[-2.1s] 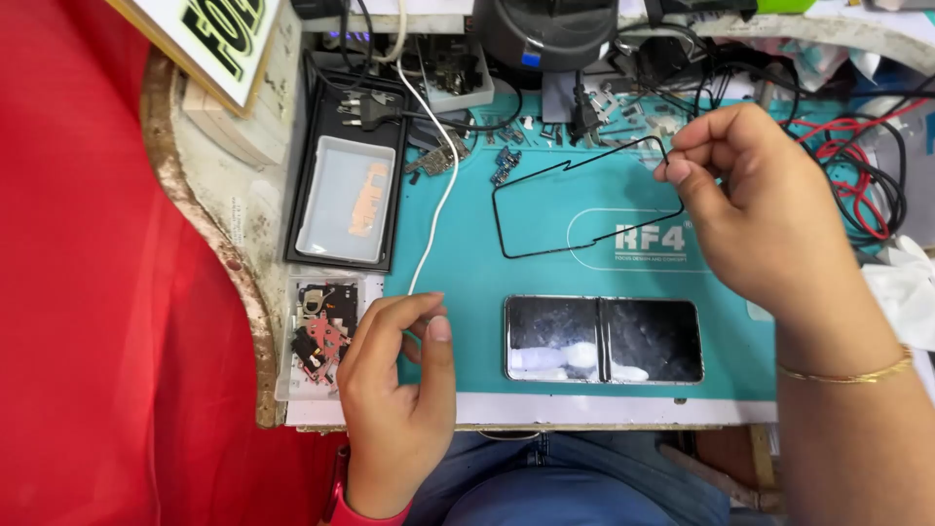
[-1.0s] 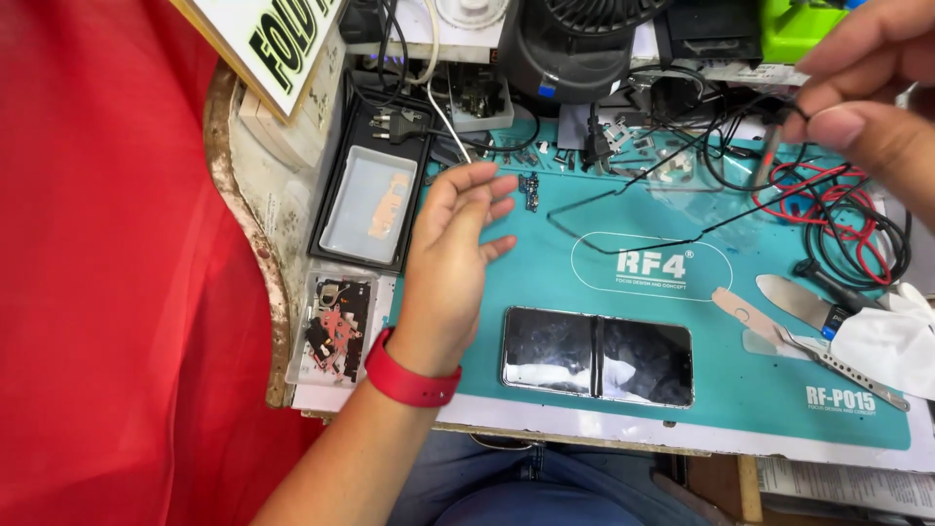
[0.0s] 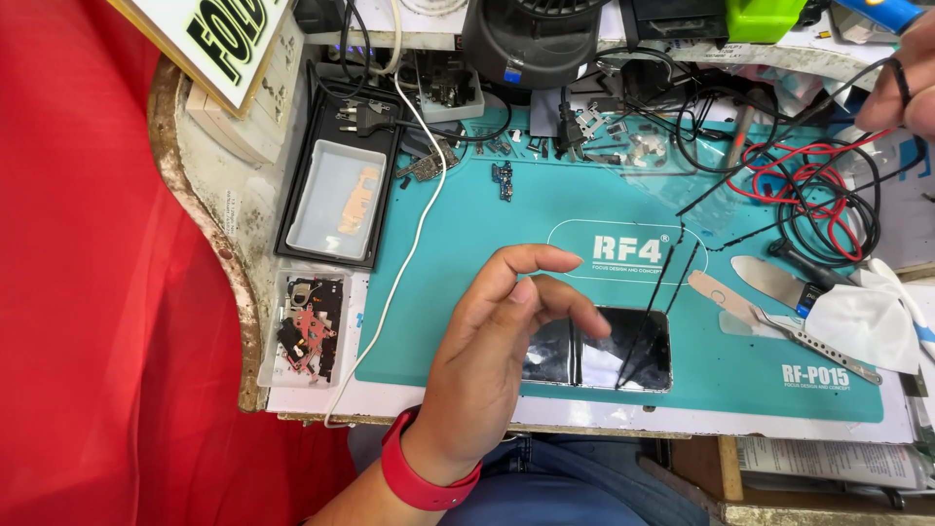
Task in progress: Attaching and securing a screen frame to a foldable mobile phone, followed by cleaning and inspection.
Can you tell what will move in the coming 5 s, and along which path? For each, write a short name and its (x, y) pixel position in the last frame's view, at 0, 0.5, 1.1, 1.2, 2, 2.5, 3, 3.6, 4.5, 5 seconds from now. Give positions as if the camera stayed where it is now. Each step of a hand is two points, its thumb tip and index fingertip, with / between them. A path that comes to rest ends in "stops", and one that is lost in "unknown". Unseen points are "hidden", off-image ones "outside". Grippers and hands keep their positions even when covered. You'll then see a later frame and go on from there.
thin black screen frame: (728, 207) (746, 216) (641, 297) (631, 304) (591, 333) (585, 331) (582, 331) (582, 330) (586, 325) (580, 323)
left hand: (526, 284)/(576, 269) (534, 290)/(585, 276) (471, 290)/(506, 271) (471, 303)/(504, 282) (500, 340)/(518, 331) (500, 339)/(515, 331) (502, 337)/(515, 332) (507, 338)/(519, 330) (506, 336)/(518, 329) (499, 340)/(515, 330)

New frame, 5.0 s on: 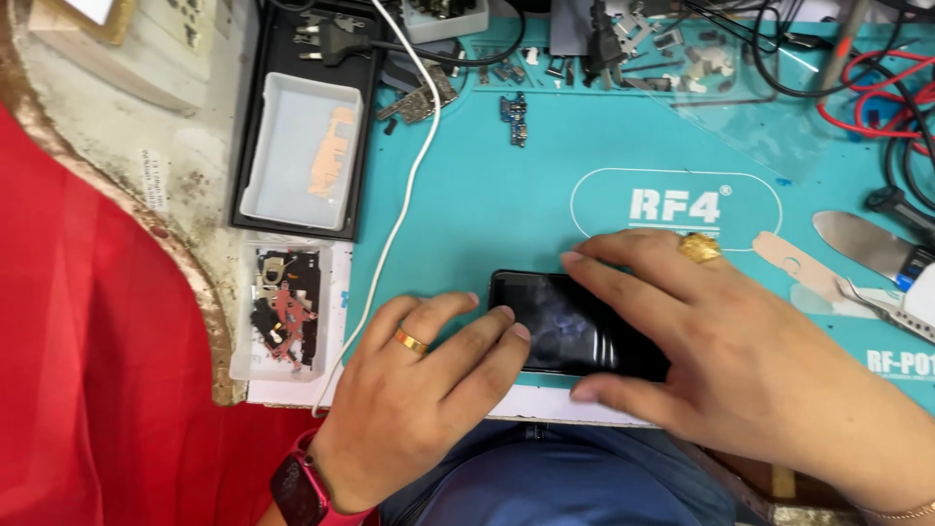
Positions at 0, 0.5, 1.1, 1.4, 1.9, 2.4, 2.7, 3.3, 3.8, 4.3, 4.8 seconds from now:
thin black screen frame: (606, 326) (591, 319) (590, 320) (592, 322) (593, 321) (594, 324) (593, 325) (592, 323) (581, 325) stops
left hand: (499, 350)/(520, 334) (493, 343)/(508, 336) (490, 345)/(506, 334) (488, 342)/(506, 326) (479, 337)/(506, 323) (475, 341)/(507, 325) (472, 338)/(509, 323) (464, 352)/(472, 328) (480, 347)/(482, 307) (465, 347)/(491, 319) (452, 365)/(483, 338)
right hand: (580, 393)/(565, 262) (545, 413)/(525, 351) (534, 412)/(516, 347) (534, 413)/(525, 353) (535, 408)/(510, 340) (534, 407)/(510, 334) (532, 409)/(514, 326) (542, 408)/(526, 330) (552, 368)/(520, 331) (538, 358)/(524, 334) (531, 358)/(521, 333)

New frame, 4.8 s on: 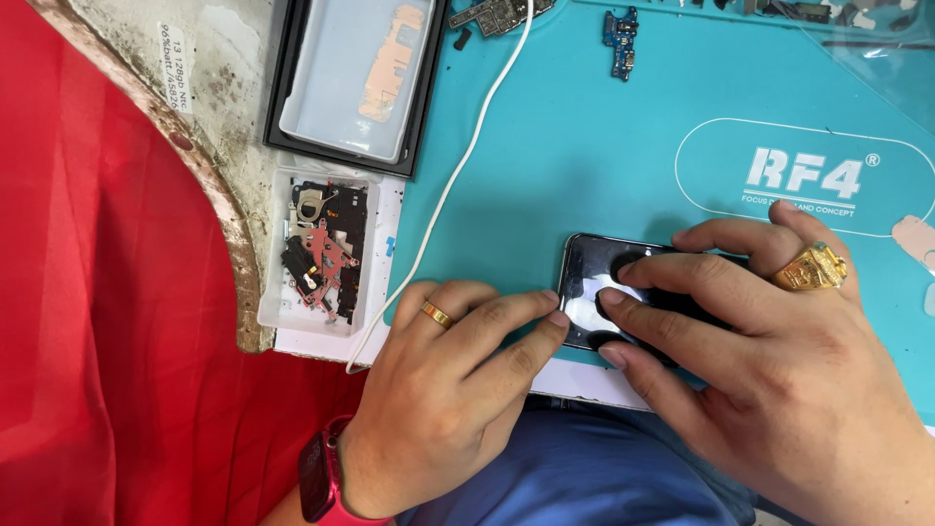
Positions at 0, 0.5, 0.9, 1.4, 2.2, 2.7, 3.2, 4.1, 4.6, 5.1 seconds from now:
thin black screen frame: (694, 305) (699, 312) (703, 312) (707, 316) (707, 311) (694, 322) (830, 291) outside outside outside
foldable phone: (694, 305) (694, 305) (694, 305) (694, 305) (702, 317) (694, 324) (786, 277) outside outside outside
left hand: (522, 340)/(563, 313) (535, 290)/(592, 217) (551, 284)/(586, 231) (622, 380)/(621, 309) (605, 364)/(604, 296) (501, 377)/(520, 308) (794, 428)/(753, 262) outside outside outside
right hand: (615, 340)/(605, 310) (631, 351)/(618, 309) (633, 351)/(624, 310) (653, 352)/(625, 297) (667, 413)/(698, 236) (661, 390)/(700, 225) (710, 349)/(925, 197) outside outside outside

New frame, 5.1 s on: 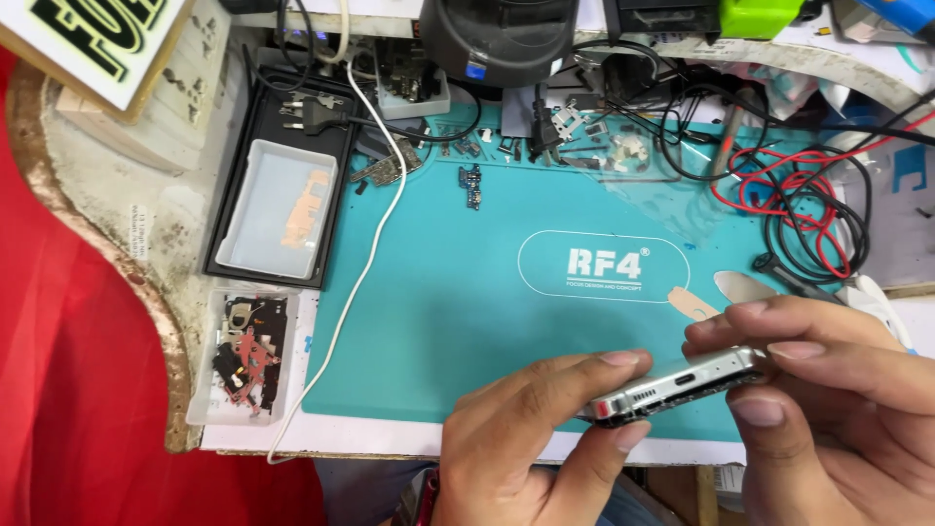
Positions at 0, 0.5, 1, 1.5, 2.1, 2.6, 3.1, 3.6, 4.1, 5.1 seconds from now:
thin black screen frame: (676, 406) (663, 401) (660, 395) (672, 393) (668, 398) (664, 403) (662, 388) (667, 367) (654, 372) (670, 372)
foldable phone: (678, 389) (665, 383) (664, 377) (672, 372) (673, 370) (672, 368) (671, 356) (668, 349) (658, 357) (675, 360)
left hand: (641, 413)/(627, 362) (639, 401)/(633, 360) (639, 394)/(630, 354) (638, 395)/(630, 353) (633, 397)/(628, 353) (631, 398)/(625, 352) (624, 391)/(621, 345) (621, 387)/(612, 342) (626, 388)/(615, 347) (625, 389)/(618, 353)
right hand: (752, 394)/(794, 359) (742, 383)/(819, 356) (746, 374)/(854, 364) (754, 396)/(790, 375) (751, 406)/(748, 396) (747, 416)/(744, 405) (726, 412)/(745, 397) (714, 406)/(731, 291) (740, 394)/(804, 275) (697, 366)/(759, 235)

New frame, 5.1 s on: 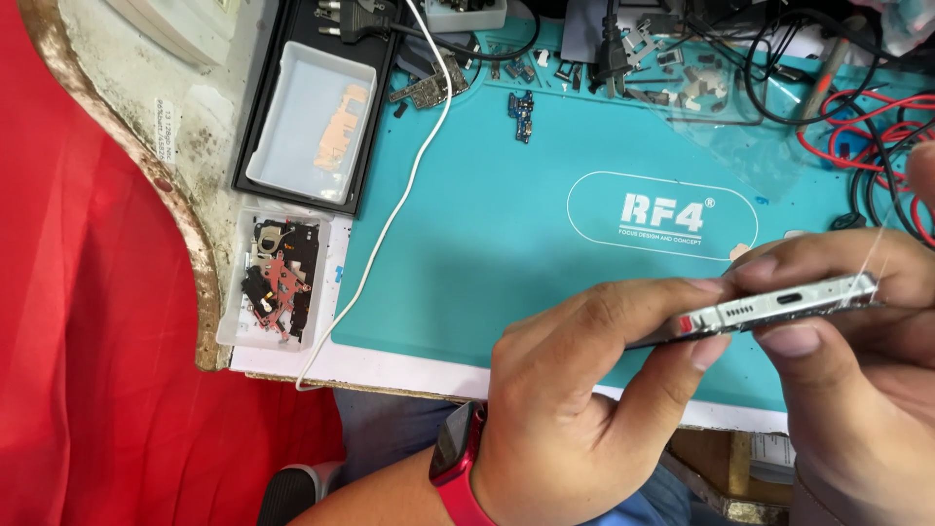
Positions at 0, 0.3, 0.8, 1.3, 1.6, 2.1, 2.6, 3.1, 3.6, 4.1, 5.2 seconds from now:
thin black screen frame: (760, 321) (748, 334) (751, 345) (748, 344) (749, 345) (742, 357) (736, 348) (751, 348) (768, 339) (770, 323) (751, 327)
foldable phone: (771, 307) (758, 318) (764, 309) (763, 309) (765, 303) (767, 307) (757, 299) (756, 297) (756, 304) (764, 285) (761, 288)
left hand: (711, 334)/(711, 292) (716, 339)/(716, 296) (711, 338)/(717, 290) (729, 351)/(717, 284) (720, 347)/(712, 267) (687, 392)/(688, 275) (666, 385)/(660, 338) (693, 362)/(679, 363) (686, 351)/(679, 369) (675, 341)/(678, 361) (684, 351)/(685, 364)
right hand: (786, 319)/(887, 171) (818, 334)/(860, 302) (845, 347)/(855, 356) (851, 350)/(852, 355) (848, 355)/(849, 360) (861, 364)/(854, 369) (828, 356)/(841, 348) (840, 378)/(859, 351) outside (924, 322)/outside (854, 327)/outside

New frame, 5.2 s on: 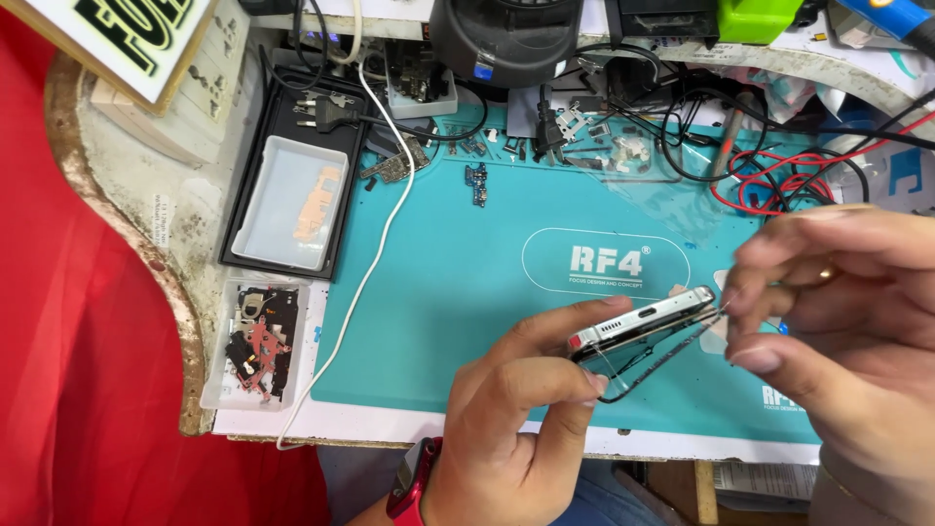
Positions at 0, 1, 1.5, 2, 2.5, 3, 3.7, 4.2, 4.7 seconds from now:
thin black screen frame: (653, 357) (657, 369) (653, 381) (643, 373) (635, 363) (642, 355) (646, 357) (646, 354) (655, 363)
foldable phone: (641, 324) (634, 316) (640, 325) (640, 317) (641, 312) (654, 305) stops
left hand: (590, 379)/(590, 391) (585, 373)/(588, 384) (594, 387)/(593, 392) (538, 367)/(589, 386) (564, 370)/(522, 336) (573, 351)/(511, 270) (578, 350)/(509, 268) (577, 346)/(523, 268) (601, 350)/(597, 309)
right hand: (744, 351)/(808, 230) (709, 364)/(738, 227) (671, 365)/(685, 221) (665, 341)/(688, 233) (681, 332)/(701, 229) (688, 322)/(704, 222) (693, 318)/(702, 234) (692, 315)/(696, 254) (684, 321)/(693, 261)

